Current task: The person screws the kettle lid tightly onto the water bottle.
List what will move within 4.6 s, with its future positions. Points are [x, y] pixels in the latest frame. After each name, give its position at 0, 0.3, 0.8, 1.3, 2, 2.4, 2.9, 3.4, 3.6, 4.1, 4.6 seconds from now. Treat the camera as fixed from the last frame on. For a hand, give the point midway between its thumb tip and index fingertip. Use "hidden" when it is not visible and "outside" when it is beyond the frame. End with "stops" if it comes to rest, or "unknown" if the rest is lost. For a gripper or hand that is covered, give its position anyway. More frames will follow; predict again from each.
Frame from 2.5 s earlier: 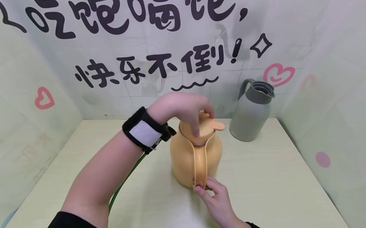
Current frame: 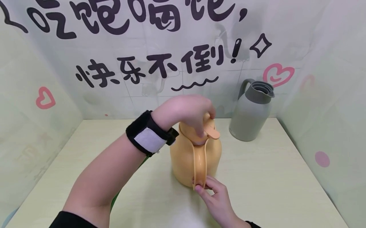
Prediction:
left hand: [201, 128] [201, 130] [199, 131] [196, 130] [204, 121] [198, 128] [197, 129] [198, 128] [198, 128] [197, 129] [195, 129]

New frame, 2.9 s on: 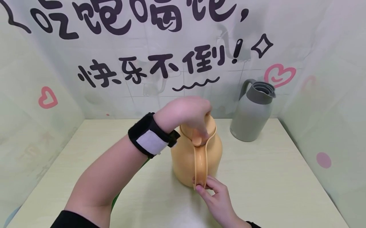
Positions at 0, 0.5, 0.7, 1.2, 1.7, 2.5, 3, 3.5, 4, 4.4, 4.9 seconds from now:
left hand: [198, 129] [199, 128] [199, 128] [197, 129] [196, 129] [208, 112] [201, 127] [200, 127] [200, 128] [198, 129] [195, 129]

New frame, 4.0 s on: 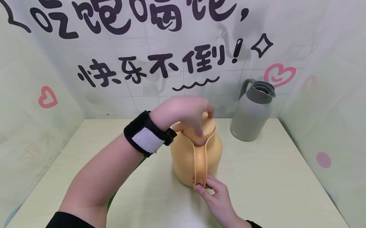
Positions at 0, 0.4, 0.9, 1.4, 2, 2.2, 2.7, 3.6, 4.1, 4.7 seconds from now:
left hand: [200, 128] [197, 128] [195, 128] [194, 129] [207, 116] [207, 119] [203, 124] [200, 128] stops

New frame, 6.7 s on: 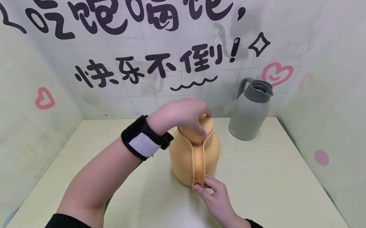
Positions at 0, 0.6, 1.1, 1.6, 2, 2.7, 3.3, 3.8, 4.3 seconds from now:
left hand: [201, 129] [201, 129] [199, 129] [201, 131] [207, 123] [198, 126] [196, 127] [194, 128] [198, 128]

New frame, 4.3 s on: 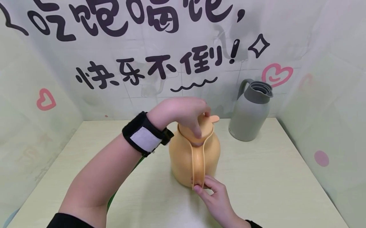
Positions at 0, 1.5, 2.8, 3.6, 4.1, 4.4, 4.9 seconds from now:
left hand: [198, 129] [205, 123] [197, 130] [200, 131] [201, 133] stops

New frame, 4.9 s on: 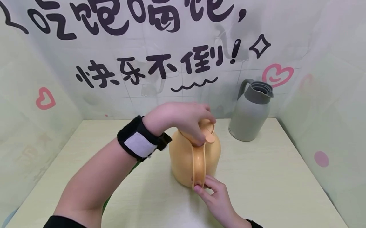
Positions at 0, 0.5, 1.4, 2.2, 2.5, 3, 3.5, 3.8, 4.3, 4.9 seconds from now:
left hand: [204, 133] [205, 136] [201, 133] [201, 133] [201, 134] [200, 134] [200, 134] [200, 132] [189, 112] [167, 137]

